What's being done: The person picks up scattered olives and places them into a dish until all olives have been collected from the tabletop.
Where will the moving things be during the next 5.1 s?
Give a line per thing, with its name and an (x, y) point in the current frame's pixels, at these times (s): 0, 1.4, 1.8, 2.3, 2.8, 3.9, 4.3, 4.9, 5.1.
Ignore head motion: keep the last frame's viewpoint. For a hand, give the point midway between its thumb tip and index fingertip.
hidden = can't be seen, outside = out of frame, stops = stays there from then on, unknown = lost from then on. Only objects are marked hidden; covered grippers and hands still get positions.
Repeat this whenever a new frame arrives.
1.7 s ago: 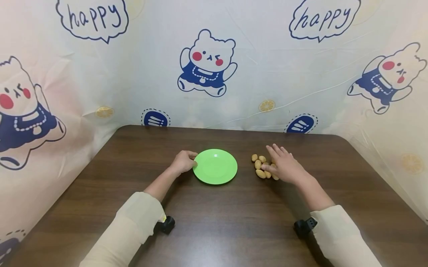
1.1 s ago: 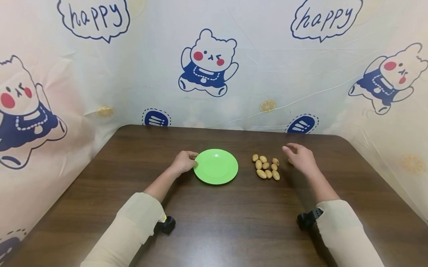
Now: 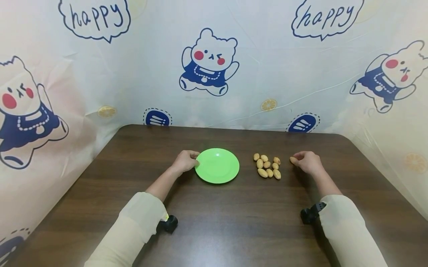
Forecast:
tan olive: (293, 159) (285, 155) (275, 153) (262, 151) (250, 150) (215, 155) (208, 158) stops
right hand: (288, 160) (279, 155) (269, 152) (257, 152) (244, 150) (209, 155) (202, 158) (199, 159) (199, 160)

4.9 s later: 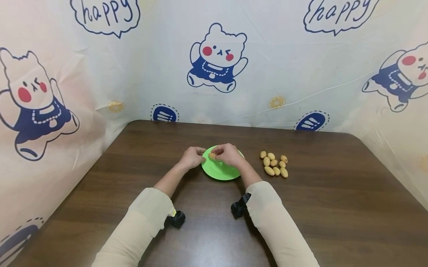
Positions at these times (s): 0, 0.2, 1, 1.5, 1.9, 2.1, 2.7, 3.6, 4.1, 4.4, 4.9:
right hand: (206, 156) (205, 156) (209, 156) (218, 155) (228, 153) (234, 152) (250, 152) (269, 151) (276, 151) (277, 154) (277, 158)

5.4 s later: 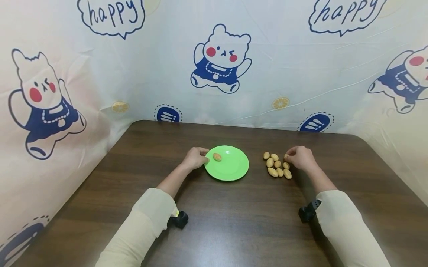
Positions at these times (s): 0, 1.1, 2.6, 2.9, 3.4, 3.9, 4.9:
tan olive with dark spot: (287, 157) (273, 151) (243, 151) (236, 152) (224, 154) stops
right hand: (280, 157) (267, 151) (236, 150) (228, 151) (217, 153) (215, 154) (221, 153)

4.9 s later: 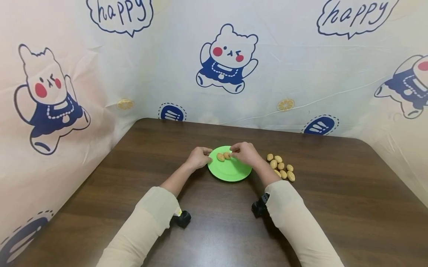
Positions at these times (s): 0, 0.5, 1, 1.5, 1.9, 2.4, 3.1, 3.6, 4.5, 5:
tan olive: (278, 159) (278, 159) (278, 159) (278, 159) (278, 159) (277, 158) (277, 159) (276, 157) (273, 154) (269, 152)
right hand: (225, 153) (238, 152) (255, 151) (269, 153) (273, 154) (272, 157) (272, 159) (272, 155) (268, 152) (264, 151)

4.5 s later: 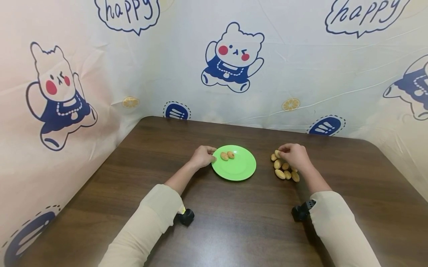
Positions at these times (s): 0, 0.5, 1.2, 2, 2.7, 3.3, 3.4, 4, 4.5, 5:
tan olive: (278, 154) (274, 152) (264, 151) (249, 152) (243, 153) (238, 154) stops
right hand: (273, 152) (269, 151) (258, 149) (242, 149) (236, 151) (232, 152) stops

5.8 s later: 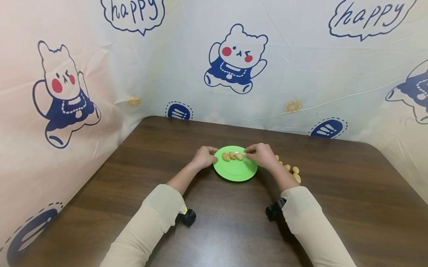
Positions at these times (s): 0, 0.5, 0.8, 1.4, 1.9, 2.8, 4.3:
tan olive: (278, 157) (278, 157) (278, 157) (278, 157) (275, 159) (274, 158) (264, 157)
right hand: (239, 153) (250, 153) (259, 152) (269, 152) (270, 156) (269, 156) (260, 157)

